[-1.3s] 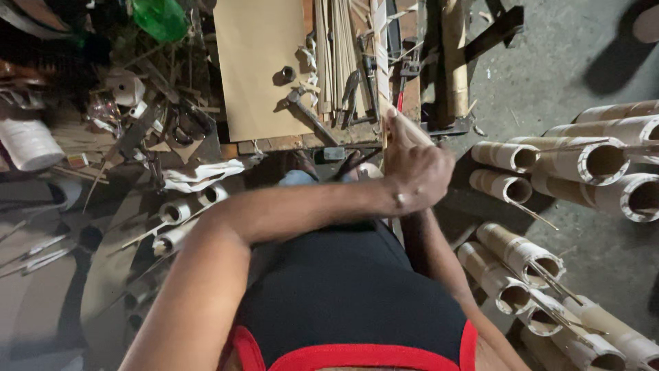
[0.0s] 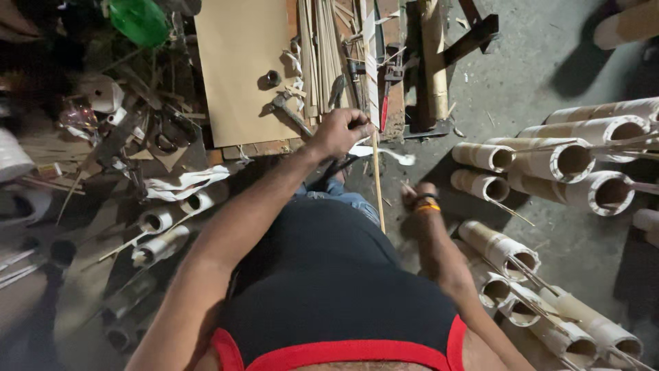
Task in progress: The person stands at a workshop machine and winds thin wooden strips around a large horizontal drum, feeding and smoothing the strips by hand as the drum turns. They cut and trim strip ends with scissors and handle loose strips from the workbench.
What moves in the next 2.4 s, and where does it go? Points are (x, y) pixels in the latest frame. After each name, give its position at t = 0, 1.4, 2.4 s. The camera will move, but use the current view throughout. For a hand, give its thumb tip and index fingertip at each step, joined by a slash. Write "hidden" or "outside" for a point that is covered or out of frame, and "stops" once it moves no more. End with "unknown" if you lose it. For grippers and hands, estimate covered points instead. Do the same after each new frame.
metal hammer: (291, 115) (291, 115) (258, 117)
long thin wooden strip: (376, 165) (381, 90) (373, 106)
white cloth tape: (376, 153) (350, 146) (362, 151)
left hand: (372, 129)/(369, 127) (339, 132)/(333, 133) (267, 103)/(255, 100)
right hand: (414, 164)/(405, 161) (381, 115)/(375, 137) (376, 136)/(365, 151)

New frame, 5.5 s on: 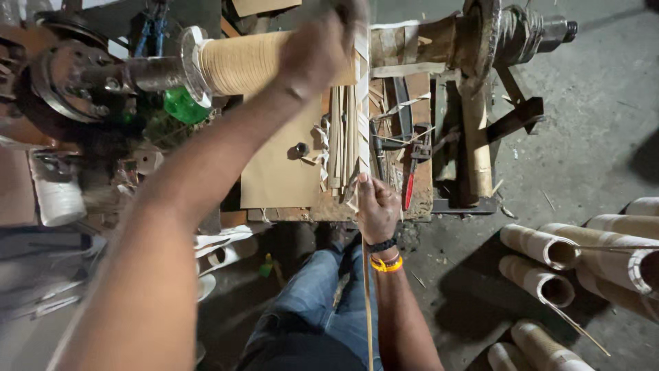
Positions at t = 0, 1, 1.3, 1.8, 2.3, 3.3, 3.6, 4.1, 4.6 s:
metal hammer: (345, 15) outside outside outside outside outside outside outside (311, 30)
long thin wooden strip: (367, 258) (367, 252) (368, 243) (370, 234) (369, 224) (377, 210) (376, 206) (379, 201) (384, 206)
white cloth tape: (361, 165) (364, 137) (363, 120) (363, 106) (363, 85) (366, 57) (366, 49) (364, 54) (365, 68)
right hand: (365, 175)/(358, 193) (365, 140)/(355, 156) (366, 126)/(356, 144) (366, 116)/(357, 134) (364, 93)/(356, 114) (366, 56)/(361, 81) (365, 43)/(357, 66) (370, 36)/(363, 69) (378, 48)/(370, 72)

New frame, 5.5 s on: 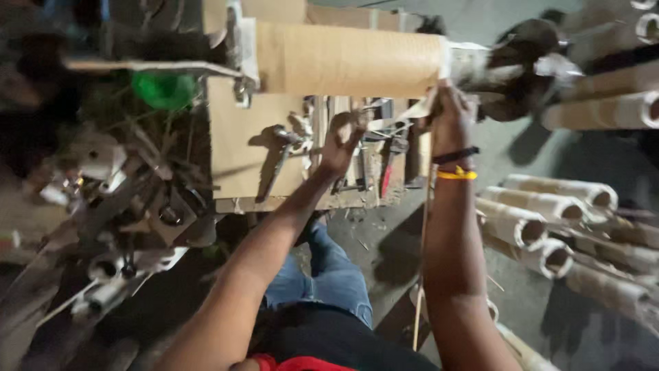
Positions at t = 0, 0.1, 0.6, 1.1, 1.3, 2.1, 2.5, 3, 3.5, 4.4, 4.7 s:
metal hammer: (278, 160) (278, 160) (278, 160) (278, 160) (278, 160) (278, 160) (278, 160) (278, 160) (276, 151) (326, 75) (437, 34)
long thin wooden strip: (425, 222) (428, 219) (428, 221) (431, 206) (431, 200) (442, 115) (447, 90) hidden hidden (417, 327) (409, 314)
white cloth tape: (404, 114) (412, 113) (409, 109) (411, 108) (412, 107) (402, 112) (404, 115) (403, 143) (428, 129) (385, 112) (380, 105)
left hand: (370, 128)/(353, 107) (402, 119)/(391, 98) (377, 132)/(376, 138) (381, 125)/(371, 134) (380, 121)/(369, 129) (371, 130)/(358, 137) (376, 135)/(363, 145) (361, 175)/(356, 173) (289, 165)/(273, 163) (336, 106)/(333, 94) (438, 45)/(406, 51)
right hand: (444, 85)/(435, 97) (447, 85)/(434, 93) (456, 83)/(438, 91) (452, 77)/(443, 89) (466, 73)/(448, 92) (433, 121)/(461, 106) (423, 101)/(450, 80) (437, 99)/(451, 85) (446, 106)/(452, 93) (418, 97)/(425, 77) (409, 96)/(416, 78)

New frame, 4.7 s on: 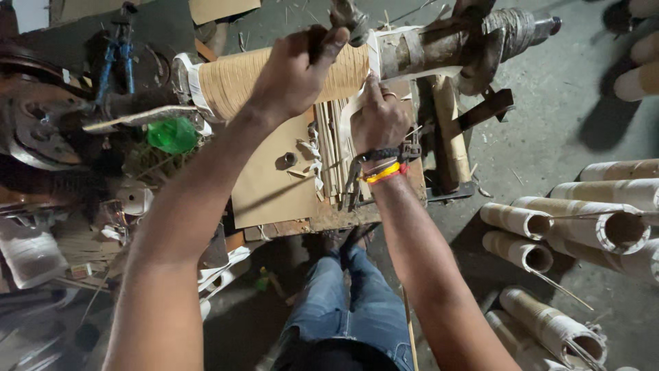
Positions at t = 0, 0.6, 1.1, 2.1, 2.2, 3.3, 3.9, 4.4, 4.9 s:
metal hammer: (338, 29) (361, 10) (372, 45) (273, 187) stops
long thin wooden strip: (410, 325) (411, 324) (410, 326) (399, 340) (401, 351) (343, 173) stops
left hand: (341, 38)/(328, 53) (371, 10)/(357, 24) (382, 38)/(358, 51) (314, 160)/(299, 140) (337, 143)/(323, 117) (250, 196)/(246, 184) (218, 268)/(215, 265) (200, 309)/(197, 301) (210, 290)/(205, 282)
right hand: (370, 96)/(370, 76) (365, 89)/(370, 69) (365, 94)/(369, 70) (384, 98)/(385, 72) (383, 97)/(385, 72) (318, 177)/(318, 174) (328, 203)/(338, 204) (316, 188)/(325, 188) (327, 193)/(327, 195)

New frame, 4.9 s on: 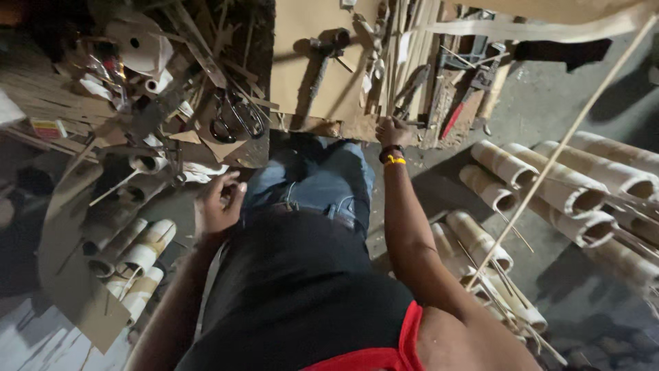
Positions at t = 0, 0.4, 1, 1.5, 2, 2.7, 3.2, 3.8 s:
short flat wooden strip: (389, 103) (417, 105) (411, 112) (464, 163) (471, 165) (497, 125) (536, 115) (565, 105)
left hand: (245, 186)/(238, 175) (321, 167)/(319, 150) (444, 166)/(456, 159) (445, 161)/(465, 145) (443, 173)/(425, 176) (466, 131)/(470, 131) (505, 125)/(508, 117) (536, 129)/(548, 98)
right hand: (386, 100)/(383, 102) (433, 146)/(426, 146) (472, 198)/(489, 181) (495, 199)/(514, 182) (498, 175)/(528, 162) (530, 131)/(578, 112) (579, 114)/(615, 88) (586, 112)/(627, 73)

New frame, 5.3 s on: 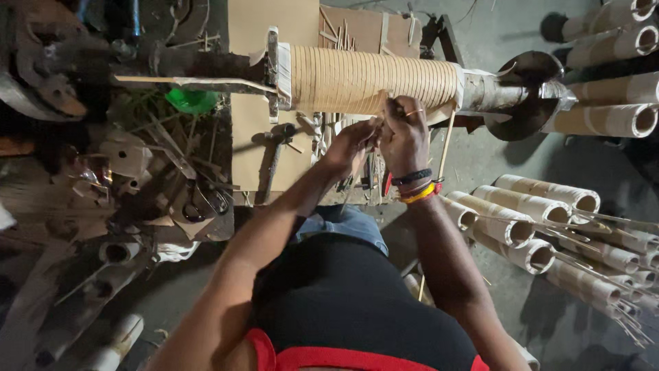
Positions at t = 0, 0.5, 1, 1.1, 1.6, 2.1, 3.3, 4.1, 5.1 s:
large black-handled scissors: (187, 175) (187, 175) (187, 175) (187, 175) (187, 175) (187, 175) (187, 175) (187, 175) (246, 180)
short flat wooden strip: (378, 122) (381, 114) (383, 121) (384, 123) (404, 49) (424, 133) (425, 144) (298, 98) (90, 208)
left hand: (372, 122)/(383, 130) (357, 131)/(358, 136) (361, 105)/(372, 102) (362, 92)/(372, 88) (300, 113)/(296, 97) (273, 99)/(268, 88) (304, 169)/(301, 165) (305, 110)/(306, 113) (97, 243)/(81, 245)
right hand: (390, 117)/(385, 99) (384, 118)/(386, 106) (388, 119)/(387, 103) (388, 121)/(388, 107) (395, 124)/(395, 119) (397, 132)/(400, 139) (401, 121)/(404, 118) (414, 140)/(417, 131) (285, 190)/(277, 198)

